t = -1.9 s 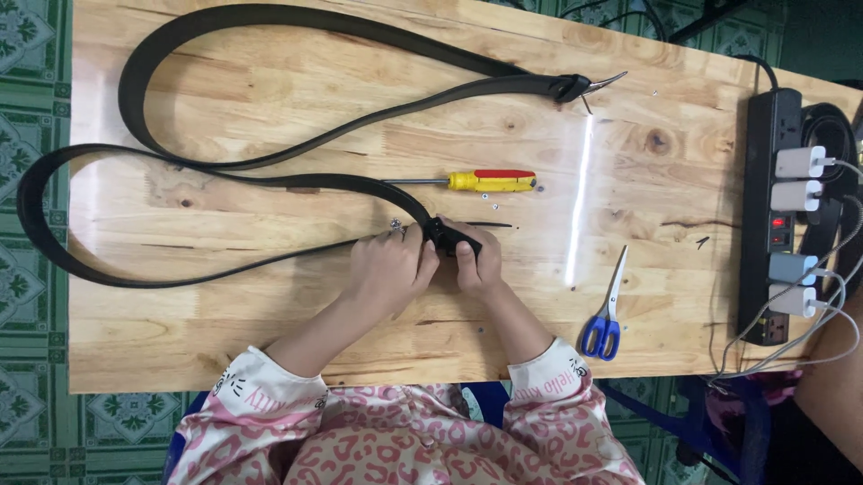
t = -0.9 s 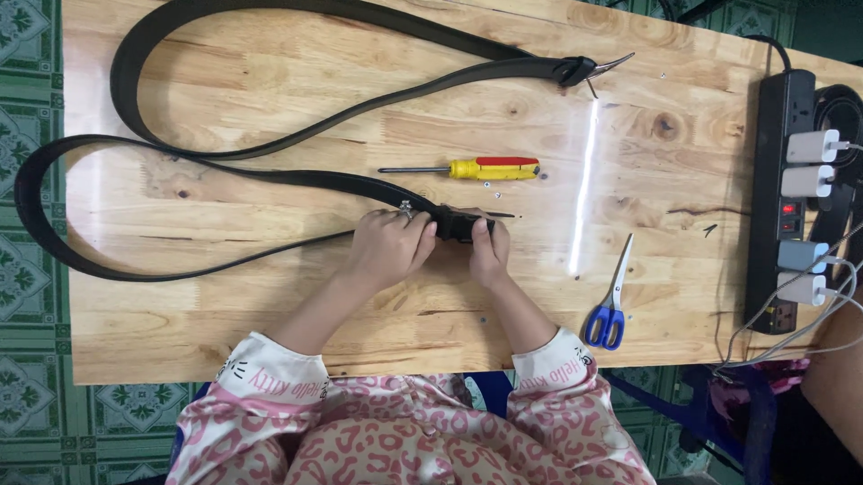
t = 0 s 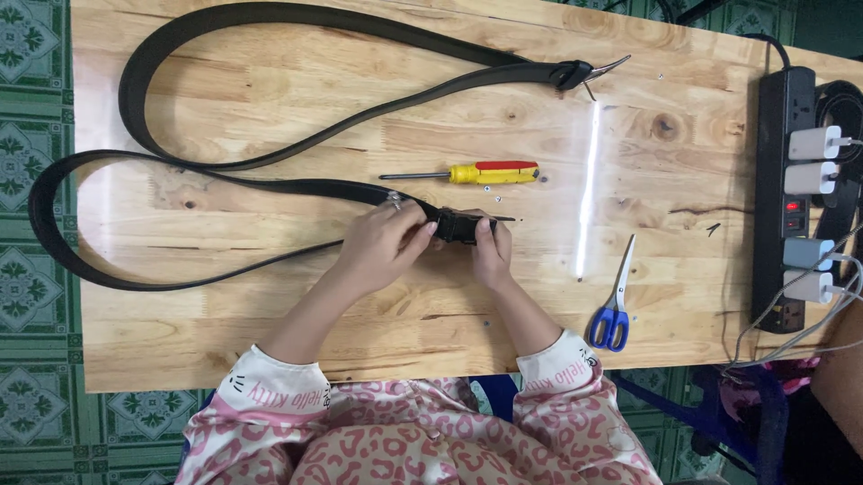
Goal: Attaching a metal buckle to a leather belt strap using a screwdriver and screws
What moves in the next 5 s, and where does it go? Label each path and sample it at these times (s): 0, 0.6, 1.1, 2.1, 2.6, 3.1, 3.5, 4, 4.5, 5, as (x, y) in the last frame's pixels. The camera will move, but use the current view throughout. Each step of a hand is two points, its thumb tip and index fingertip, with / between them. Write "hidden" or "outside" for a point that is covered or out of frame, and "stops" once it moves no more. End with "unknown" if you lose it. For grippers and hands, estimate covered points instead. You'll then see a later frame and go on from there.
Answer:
black leather strap without buckle: (40, 205) (42, 203) (49, 209) (30, 209) (29, 215) (22, 218) (28, 223) (24, 250) (18, 247) (95, 242)
black clamp buckle: (464, 228) (467, 232) (466, 238) (544, 190) (604, 167) (593, 170) stops
yellow and red screwdriver: (473, 172) (473, 172) (473, 172) (473, 172) (473, 172) (473, 172) (473, 172) (473, 172) (476, 176) (512, 167)
left hand: (432, 229)/(422, 228) (438, 236)/(428, 233) (438, 246)/(432, 240) (436, 255)/(393, 222) (426, 221)/(417, 196) (422, 220)/(417, 195) (422, 220)/(418, 196) (317, 212)/(306, 206) (329, 241)/(332, 246) (375, 235)/(378, 230)
right hand: (484, 212)/(458, 238) (487, 219)/(459, 234) (488, 220)/(462, 235) (579, 193)/(529, 185) (616, 165)/(602, 169) (595, 174)/(617, 169) (596, 176)/(626, 174) (564, 198)/(556, 193) (495, 199)/(497, 189) (518, 195)/(527, 174)

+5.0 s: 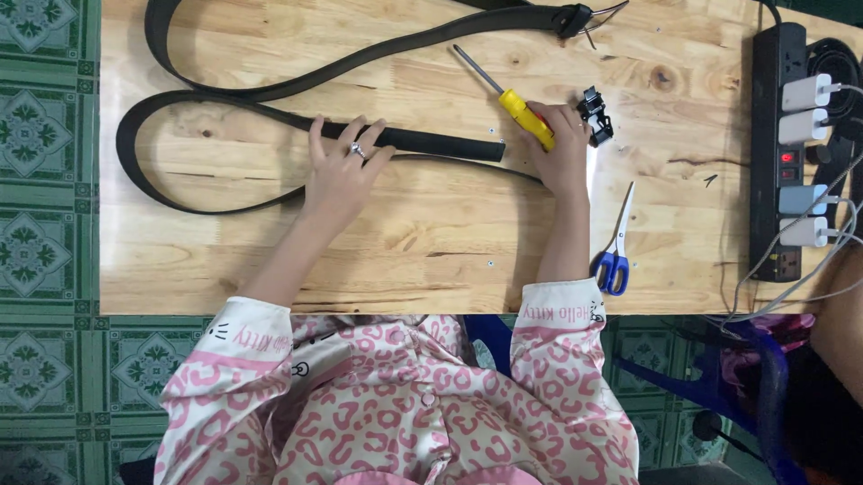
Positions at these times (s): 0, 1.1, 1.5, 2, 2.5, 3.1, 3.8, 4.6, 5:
black leather strap without buckle: (127, 135) (130, 143) (130, 143) (129, 117) (175, 53) stops
black belt with metal pin buckle: (158, 27) (158, 31) outside (104, 149) (90, 162) (162, 163) (57, 211) (106, 192) (180, 151)
yellow and red screwdriver: (516, 108) (639, 104) (629, 114) stops
black belt keeper loop: (565, 20) (565, 20) outside hidden hidden (534, 128) (468, 148) hidden hidden
left hand: (387, 155)/(389, 151) outside outside (182, 67)/outside (284, 218)/(327, 204) (427, 166)/(441, 153) (373, 222)/(372, 190) (352, 156)/(357, 145) (184, 169)/(171, 151)
right hand: (523, 132)/(531, 109) (654, 113)/(657, 107) (429, 192)/(423, 136) (351, 60)/(338, 41) (371, 85)/(359, 49) (607, 117)/(532, 89) (486, 132)/(476, 124) (587, 116)/(575, 135) (638, 128)/(626, 127)

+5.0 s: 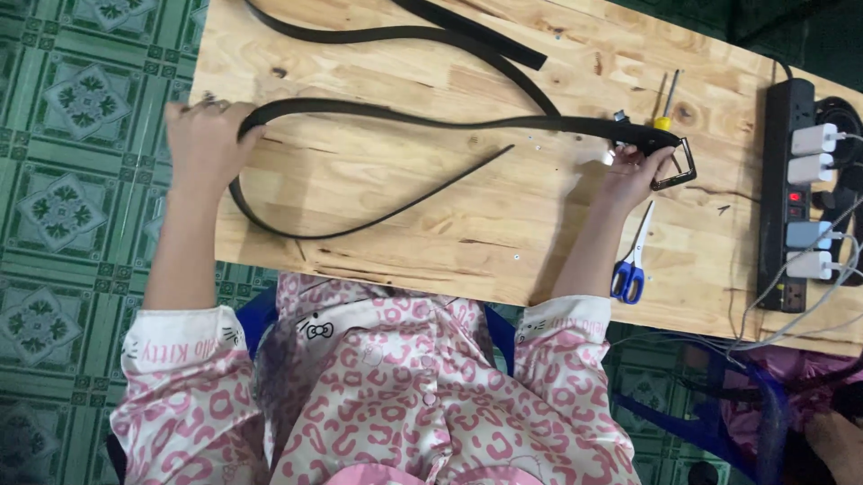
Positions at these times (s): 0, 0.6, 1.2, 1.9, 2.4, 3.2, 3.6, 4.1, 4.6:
black belt with metal pin buckle: (263, 115) (252, 113) (246, 129) (235, 122) (211, 115) (228, 96) (214, 104) (153, 128) (187, 146)
black belt keeper loop: hidden (230, 180) (237, 198) (211, 154) (381, 159) (616, 166) stops
left hand: (262, 131)/(255, 113) (252, 187)/(217, 166) (213, 188)/(216, 180) (218, 151)/(208, 147) (185, 138)/(183, 142) (380, 242)/(378, 205) (353, 325)/(375, 315) unknown
right hand: (667, 145)/(656, 145) (565, 143)/(583, 134) (464, 178)/(501, 126) (247, 224)/(212, 208) (510, 236)/(497, 232) (611, 190)/(624, 181) (558, 197)/(577, 166) (511, 149)/(513, 120) (515, 203)/(505, 184)

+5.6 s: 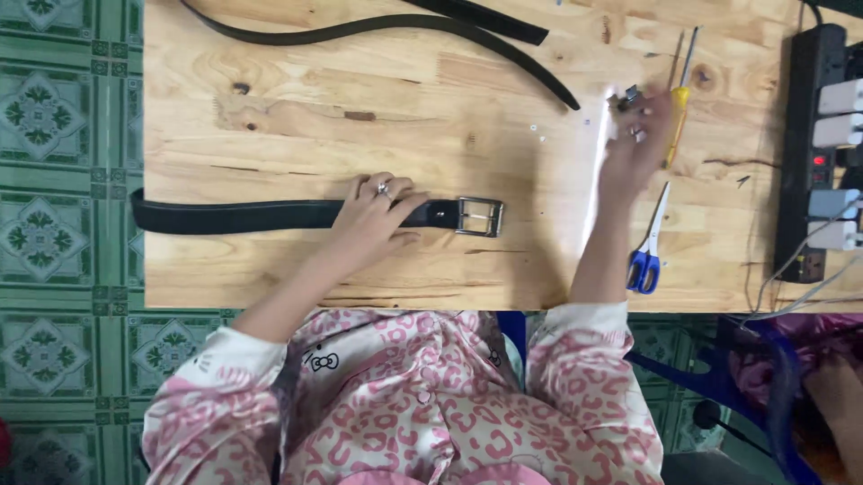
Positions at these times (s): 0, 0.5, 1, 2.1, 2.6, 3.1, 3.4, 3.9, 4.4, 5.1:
black belt with metal pin buckle: (270, 216) (274, 188) (268, 183) (262, 173) (260, 177) (259, 178) (261, 178) (276, 131) (276, 131) (266, 133)
yellow and red screwdriver: (677, 108) (677, 104) (533, 120) (482, 136) (479, 138) (478, 136) (472, 142) (455, 176) (491, 127) (474, 157)
left hand: (418, 236)/(425, 198) (432, 191)/(426, 161) (433, 192)/(429, 162) (427, 162)/(431, 135) (430, 172)/(434, 165) (429, 171)/(433, 165) (431, 171)/(434, 165) (431, 162)/(435, 68) (487, 160)/(530, 95) (475, 173)/(523, 85)
right hand: (625, 113)/(649, 88) (661, 114)/(693, 105) (570, 134)/(584, 109) (475, 105)/(500, 93) (470, 108)/(495, 95) (469, 107)/(495, 94) (459, 129)/(479, 107) (440, 163)/(443, 158) (509, 111)/(503, 76) (447, 153)/(481, 110)

